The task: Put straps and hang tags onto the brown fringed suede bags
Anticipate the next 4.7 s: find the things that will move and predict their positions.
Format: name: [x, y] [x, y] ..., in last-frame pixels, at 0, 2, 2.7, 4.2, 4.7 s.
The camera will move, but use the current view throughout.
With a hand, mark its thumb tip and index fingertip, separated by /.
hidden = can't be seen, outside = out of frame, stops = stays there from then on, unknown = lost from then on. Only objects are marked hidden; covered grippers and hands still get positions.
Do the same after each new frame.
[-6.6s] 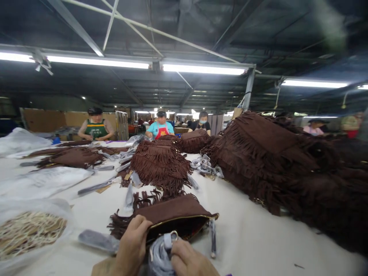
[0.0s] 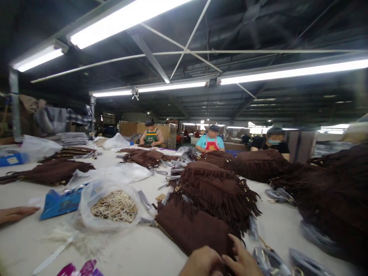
brown fringed suede bag: [194, 228] [188, 231] [188, 231] [188, 231] [186, 239]
left hand: [210, 270]/[216, 265] [97, 246]/[105, 241] [97, 244]/[103, 245] [204, 271]/[212, 262] [191, 218]/[188, 228]

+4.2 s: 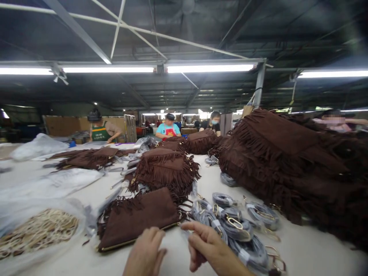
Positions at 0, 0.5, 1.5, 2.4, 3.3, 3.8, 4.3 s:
brown fringed suede bag: [140, 218] [137, 226] [147, 236] [146, 226] [151, 230] [154, 233] [155, 233]
coiled strap in plastic wrap: [204, 218] [204, 218] [204, 218] [204, 218] [187, 206] [95, 274] [109, 275]
left hand: [154, 244]/[161, 233] [139, 206]/[138, 216] [117, 248]/[122, 237] [126, 246]/[128, 240] [182, 201]/[188, 193] [95, 257]/[105, 252] [111, 266]/[121, 262]
right hand: [186, 237]/[180, 237] [165, 234]/[160, 244] [146, 247]/[139, 254] [124, 257]/[122, 254] unknown

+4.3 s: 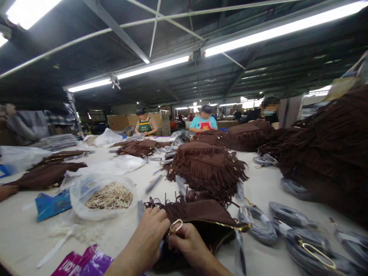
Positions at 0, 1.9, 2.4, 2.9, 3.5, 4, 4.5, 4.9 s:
brown fringed suede bag: [195, 224] [197, 221] [198, 222] [196, 223] [204, 220] [201, 219] [197, 219] [196, 219]
coiled strap in plastic wrap: [158, 247] [153, 229] [156, 242] [153, 241] hidden hidden [167, 265] [167, 265]
left hand: [159, 240]/[167, 239] [152, 233]/[159, 220] unknown
right hand: [170, 240]/[173, 249] [167, 234]/[165, 244] [166, 239]/[165, 246] [167, 234]/[165, 240] [183, 203]/[178, 207] [174, 217]/[174, 218] [176, 222]/[177, 226] [175, 228]/[175, 233]

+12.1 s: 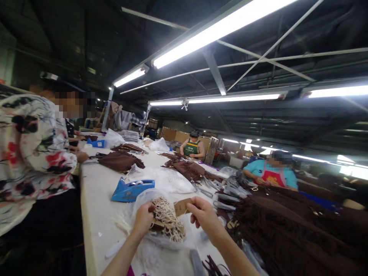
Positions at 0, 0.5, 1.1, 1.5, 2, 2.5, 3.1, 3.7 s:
brown fringed suede bag: [217, 269] [217, 269] [217, 269] [217, 269] [217, 269] outside outside outside
brown paper hang tag with string: [183, 206] [232, 240] hidden hidden hidden outside outside outside
left hand: [149, 217]/[156, 212] [220, 260]/[222, 249] outside outside outside outside outside outside
right hand: [188, 206]/[186, 210] [247, 244]/[246, 253] unknown

